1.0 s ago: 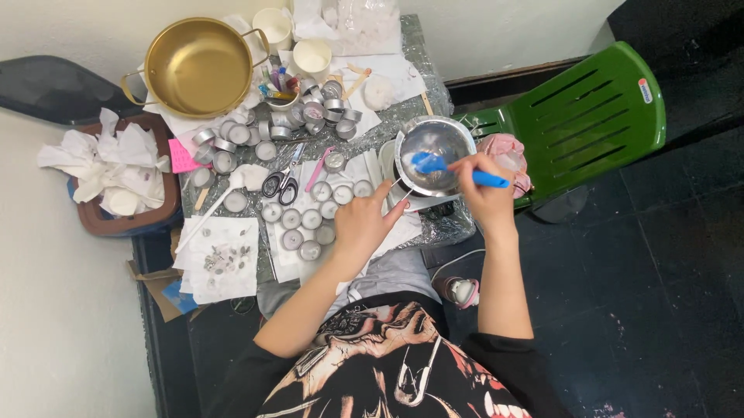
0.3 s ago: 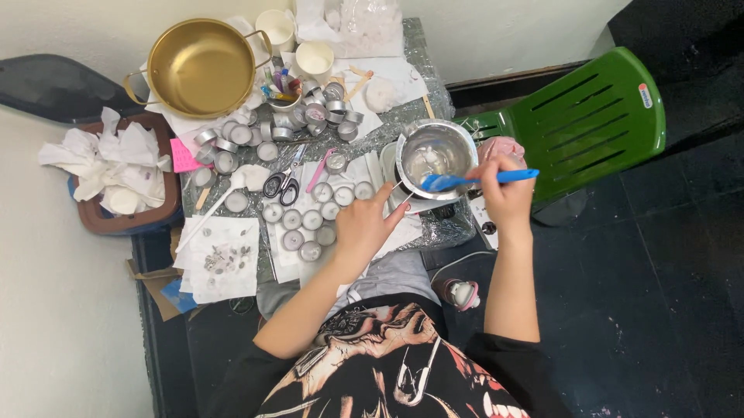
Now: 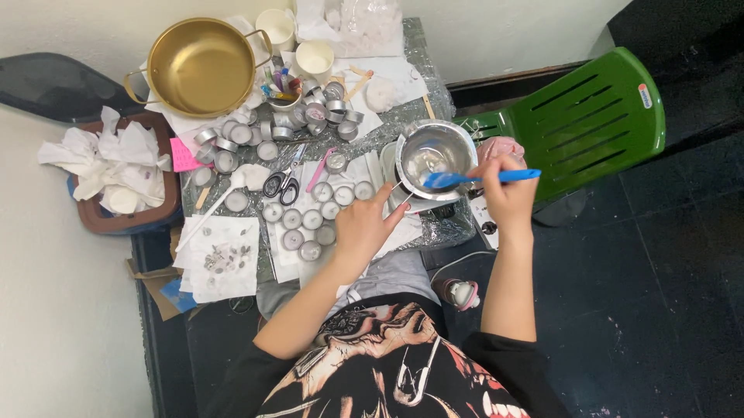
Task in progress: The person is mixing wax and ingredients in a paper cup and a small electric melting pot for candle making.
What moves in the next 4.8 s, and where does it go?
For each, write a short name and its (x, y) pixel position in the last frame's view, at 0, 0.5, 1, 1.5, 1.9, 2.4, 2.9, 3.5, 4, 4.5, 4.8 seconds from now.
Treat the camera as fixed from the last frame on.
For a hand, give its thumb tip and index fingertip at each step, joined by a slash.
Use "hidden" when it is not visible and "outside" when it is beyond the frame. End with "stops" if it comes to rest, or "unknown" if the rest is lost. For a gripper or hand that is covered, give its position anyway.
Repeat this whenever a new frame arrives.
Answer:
blue silicone spatula: (481, 178) (462, 173) (473, 163) (480, 167) (471, 161) (483, 163) (474, 168) (464, 169) (475, 158) (483, 163) (475, 170)
right hand: (488, 160)/(477, 172) (474, 157)/(466, 170) (479, 151)/(469, 165) (485, 145)/(473, 160) (474, 147)/(464, 164) (482, 140)/(472, 160) (478, 146)/(470, 166) (469, 147)/(463, 164) (477, 142)/(467, 160) (482, 138)/(472, 157) (474, 144)/(468, 161)

